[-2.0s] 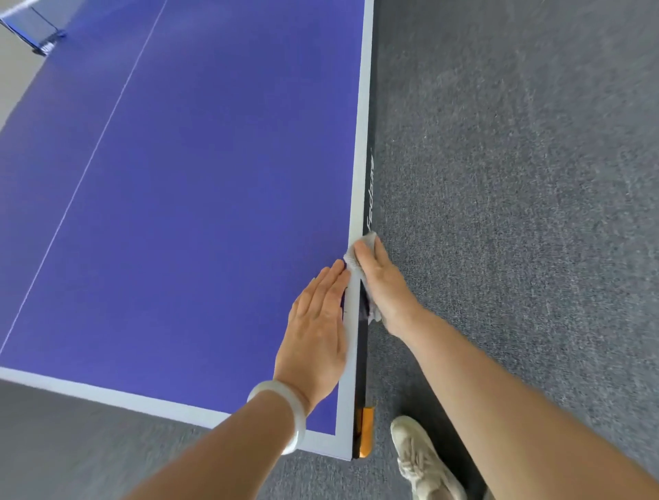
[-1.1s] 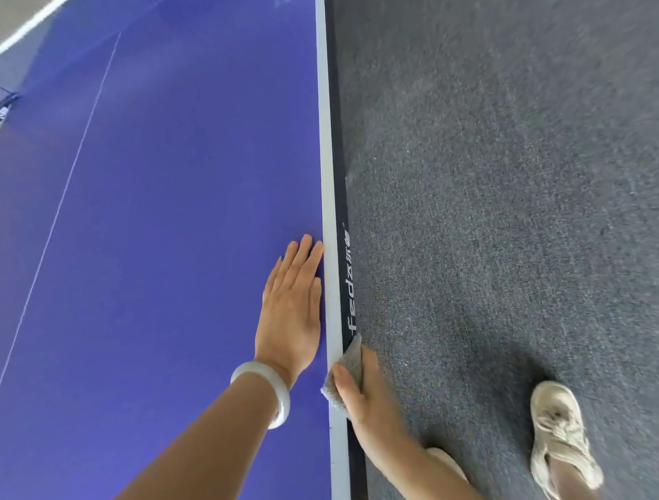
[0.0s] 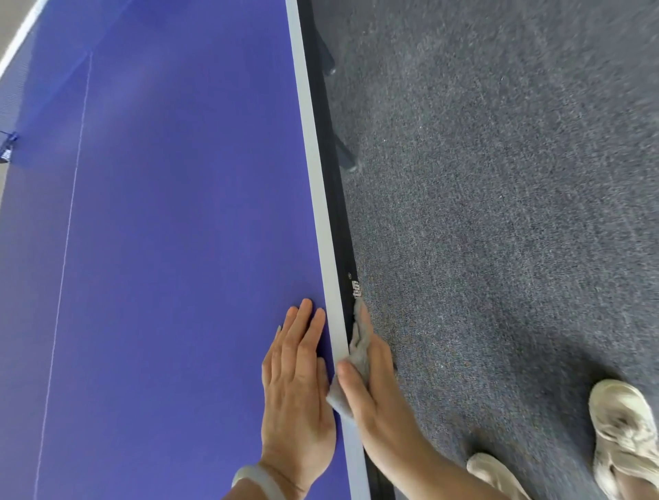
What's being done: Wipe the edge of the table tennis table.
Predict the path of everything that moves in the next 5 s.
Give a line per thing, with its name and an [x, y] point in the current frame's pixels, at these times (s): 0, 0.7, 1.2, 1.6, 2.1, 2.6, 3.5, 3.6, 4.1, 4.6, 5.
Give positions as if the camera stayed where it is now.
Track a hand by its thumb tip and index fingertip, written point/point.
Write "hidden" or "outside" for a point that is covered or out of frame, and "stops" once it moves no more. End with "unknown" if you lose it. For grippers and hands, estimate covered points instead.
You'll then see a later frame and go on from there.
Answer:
gray cleaning cloth: [351, 369] [336, 258] [324, 201] [337, 260] [333, 224] [323, 171] [319, 125] [318, 122] [307, 94] [303, 79] [299, 24]
left hand: [312, 358]/[315, 310] [275, 236]/[278, 204] [288, 200]/[287, 168] [286, 201]/[285, 167] [288, 199]/[286, 166] [292, 199]/[288, 168] [283, 59]/[274, 35] [275, 58]/[271, 37] [273, 67]/[270, 42] [273, 60]/[272, 41] [273, 60]/[271, 43]
right hand: [336, 362]/[360, 305] [317, 252]/[349, 214] [311, 189]/[336, 161] [322, 251]/[348, 215] [315, 205]/[332, 196] [308, 159]/[314, 173] [297, 106]/[320, 114] [301, 100]/[324, 106] [311, 59]/[315, 47] [299, 53]/[315, 49] outside/[305, 10]

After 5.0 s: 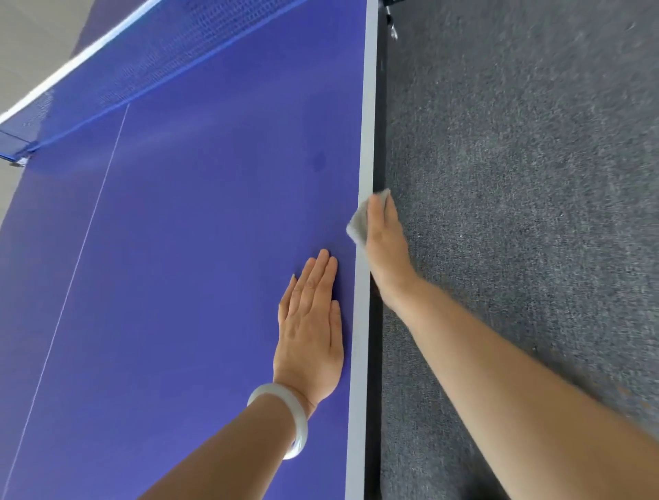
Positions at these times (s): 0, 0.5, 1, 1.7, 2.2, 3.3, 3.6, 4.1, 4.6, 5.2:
gray cleaning cloth: [366, 219] [363, 221] [363, 244] [369, 219] [367, 219] [368, 148] [368, 110] [366, 115] [366, 111] [370, 37]
left hand: [328, 302]/[330, 261] [329, 302]/[330, 260] [334, 300]/[331, 260] [340, 305]/[337, 268] [338, 151]/[337, 122] [334, 156]/[339, 122] [337, 152]/[339, 123] [337, 153]/[339, 124] [337, 87]/[339, 71] [345, 62]/[342, 47]
right hand: [374, 199]/[376, 194] [373, 197]/[362, 201] [368, 215]/[364, 224] [358, 196]/[380, 192] [362, 194]/[381, 182] [365, 117]/[385, 118] [368, 79]/[376, 94] [363, 88]/[378, 103] [363, 80]/[386, 86] [365, 10]/[385, 15]

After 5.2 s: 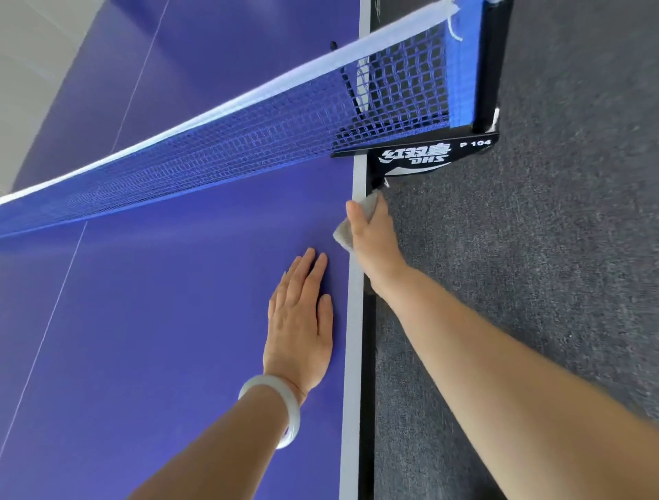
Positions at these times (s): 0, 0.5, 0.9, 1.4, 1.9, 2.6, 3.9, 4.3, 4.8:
gray cleaning cloth: [356, 221] [353, 186] [354, 190] [354, 209] [356, 240] [353, 383] outside outside outside
left hand: [323, 294]/[321, 256] [324, 294]/[322, 255] [323, 293]/[321, 255] [323, 293]/[320, 255] [317, 294]/[320, 256] [308, 411]/[320, 370] outside/[298, 457] outside/[294, 460] outside
right hand: [349, 200]/[374, 190] [350, 165]/[364, 180] [348, 175]/[374, 154] [347, 187]/[371, 179] [356, 217]/[366, 222] [344, 363]/[355, 352] outside outside outside

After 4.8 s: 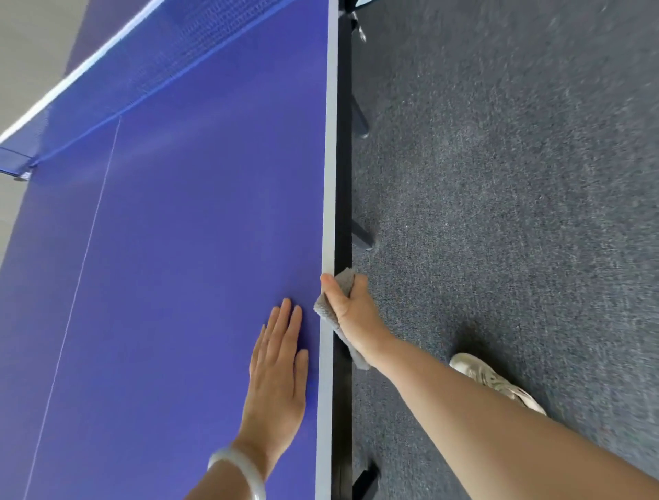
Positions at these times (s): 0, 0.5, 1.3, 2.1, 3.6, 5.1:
gray cleaning cloth: [338, 309] [332, 416] [347, 404] [328, 482] outside outside
left hand: [298, 348]/[294, 307] [296, 355]/[294, 313] [295, 354]/[293, 314] [288, 353]/[292, 317] outside outside
right hand: [320, 275]/[332, 288] [321, 385]/[335, 395] [351, 364]/[331, 381] [308, 460]/[328, 474] outside outside

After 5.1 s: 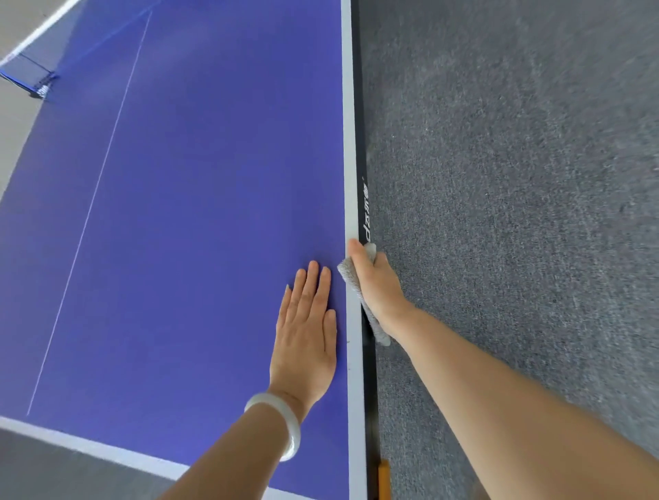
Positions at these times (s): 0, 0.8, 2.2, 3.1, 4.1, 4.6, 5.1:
gray cleaning cloth: [360, 283] [360, 314] [355, 248] [403, 227] outside outside outside
left hand: [328, 309]/[323, 270] [322, 307]/[321, 270] [326, 309]/[321, 271] [345, 292]/[329, 263] outside outside outside
right hand: [350, 239]/[354, 254] [348, 296]/[358, 284] [344, 230]/[357, 227] [382, 220]/[387, 223] outside outside outside

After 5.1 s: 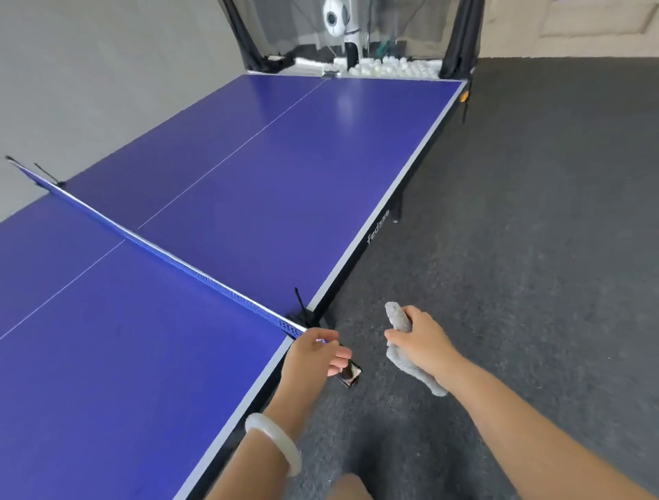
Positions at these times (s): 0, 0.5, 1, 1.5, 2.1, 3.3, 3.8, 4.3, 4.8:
gray cleaning cloth: [404, 347] [356, 311] [316, 300] [329, 286] [341, 268] [365, 235] [370, 230] [378, 217] [382, 210]
left hand: [333, 347]/[338, 341] [304, 250]/[310, 253] [336, 244]/[338, 230] [332, 241]/[338, 230] [349, 225]/[353, 217] stops
right hand: [389, 330]/[392, 327] [347, 285]/[352, 292] [305, 306]/[322, 294] [319, 269]/[338, 281] [328, 261]/[349, 259] [360, 222]/[365, 232] [363, 219]/[368, 229] [373, 206]/[376, 218] [377, 200]/[380, 213]

